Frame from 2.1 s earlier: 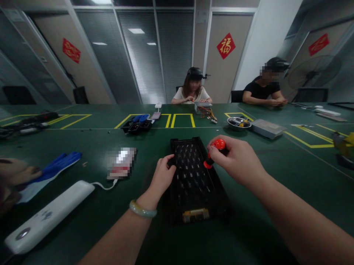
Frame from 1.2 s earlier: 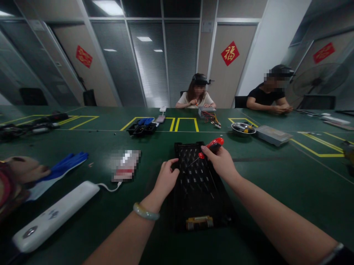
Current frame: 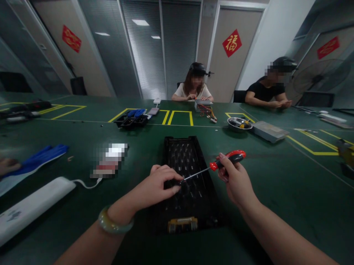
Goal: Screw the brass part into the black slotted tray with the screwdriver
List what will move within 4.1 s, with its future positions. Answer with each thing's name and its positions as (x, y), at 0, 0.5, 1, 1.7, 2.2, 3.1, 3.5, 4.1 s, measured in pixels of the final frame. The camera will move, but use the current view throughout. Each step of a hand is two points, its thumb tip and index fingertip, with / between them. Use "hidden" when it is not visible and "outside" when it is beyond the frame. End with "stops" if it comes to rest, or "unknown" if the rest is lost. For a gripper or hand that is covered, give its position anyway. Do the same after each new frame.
red and black screwdriver: (221, 163) (225, 163) (224, 171) (227, 180) (209, 187) (204, 189) (205, 191) (207, 193)
small metal screw: (182, 181) (182, 177) (181, 186) (173, 202) (163, 219) hidden hidden hidden
left hand: (179, 187)/(184, 183) (179, 186)/(180, 188) (179, 187)/(178, 189) (169, 184)/(183, 179) (170, 180)/(182, 180) (169, 195)/(188, 194) (169, 201)/(188, 204) (170, 201)/(188, 205)
right hand: (220, 154)/(221, 163) (223, 157)/(222, 161) (220, 164)/(220, 166) (225, 173)/(223, 174) (205, 183)/(203, 183) (202, 197)/(203, 166) (201, 198)/(205, 158) (200, 202)/(210, 152)

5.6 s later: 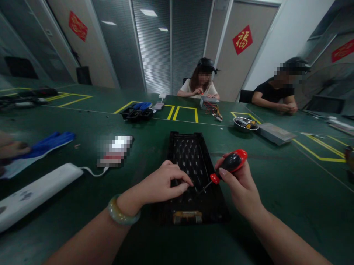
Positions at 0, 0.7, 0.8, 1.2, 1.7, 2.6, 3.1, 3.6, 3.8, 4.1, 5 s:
red and black screwdriver: (223, 169) (234, 166) (243, 165) (267, 194) (264, 192) (264, 172) (239, 174) (233, 173) (232, 175) (233, 179) (231, 172)
small metal screw: hidden (192, 188) (192, 178) (185, 167) (185, 169) (194, 177) (197, 203) (193, 204) (193, 204) hidden hidden
left hand: (188, 187)/(193, 188) (191, 193)/(190, 190) (189, 184)/(189, 182) (183, 166)/(182, 168) (184, 166)/(182, 171) (186, 169)/(187, 172) (185, 164)/(189, 172) (185, 165)/(189, 172) (185, 165)/(188, 175) (194, 196)/(191, 203) (192, 200)/(195, 204)
right hand: (221, 169)/(225, 160) (234, 162)/(241, 156) (244, 162)/(253, 156) (263, 196)/(288, 183) (258, 194)/(285, 184) (270, 170)/(277, 158) (237, 176)/(242, 157) (231, 175)/(236, 155) (231, 179)/(236, 156) (229, 188)/(236, 159) (231, 173)/(238, 148)

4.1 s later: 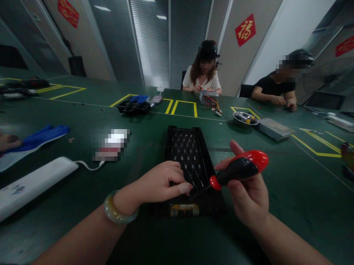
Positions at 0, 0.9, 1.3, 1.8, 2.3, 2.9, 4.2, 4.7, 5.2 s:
red and black screwdriver: (231, 173) (230, 166) (231, 166) (231, 169) (232, 171) (229, 174) (231, 177) (228, 174) (227, 177)
left hand: (192, 190)/(189, 197) (189, 193)/(193, 198) (191, 197)/(192, 201) (193, 201)/(189, 206) unknown
right hand: (227, 182)/(235, 153) (229, 167)/(238, 141) (229, 169)/(239, 143) (227, 173)/(235, 148) (226, 177)/(239, 148) (220, 181)/(231, 154) (222, 187)/(235, 145) (221, 185)/(235, 143) (217, 189)/(234, 145)

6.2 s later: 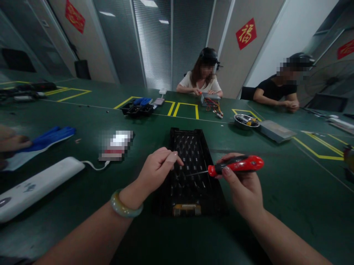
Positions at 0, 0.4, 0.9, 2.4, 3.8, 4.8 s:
red and black screwdriver: (227, 168) (216, 169) (232, 163) (239, 164) (256, 170) (243, 176)
small metal screw: hidden hidden (184, 164) (188, 164) (207, 197) (204, 203)
left hand: (176, 154)/(181, 166) (179, 155)/(183, 166) (177, 165)/(184, 159) (186, 167)/(187, 165) (191, 177)/(195, 171) (193, 190)/(200, 191)
right hand: (224, 168)/(225, 161) (210, 171)/(212, 163) (229, 162)/(231, 156) (237, 163)/(241, 157) (262, 168)/(256, 157) (240, 180)/(239, 164)

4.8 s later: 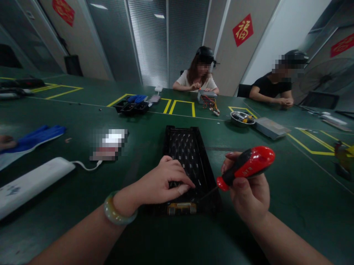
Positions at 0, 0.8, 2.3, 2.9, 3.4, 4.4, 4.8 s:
red and black screwdriver: (237, 174) (233, 173) (236, 172) (246, 155) (207, 162) (196, 168) (196, 166)
left hand: (188, 189)/(195, 190) (188, 202)/(196, 205) (188, 202)/(196, 204) (188, 192)/(196, 194) (182, 167)/(189, 167) (167, 147)/(172, 145) (165, 143)/(169, 141)
right hand: (234, 177)/(233, 161) (230, 179)/(240, 144) (227, 173)/(242, 137) (246, 154)/(260, 140) (206, 169)/(197, 158) (193, 186)/(188, 162) (195, 182)/(190, 160)

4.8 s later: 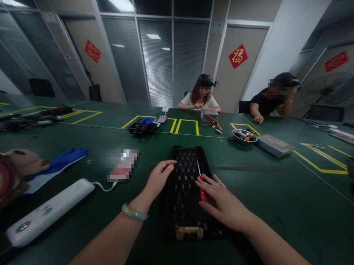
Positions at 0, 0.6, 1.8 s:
right hand: (201, 204)/(195, 182) (218, 172)/(214, 170) (218, 168)/(215, 173)

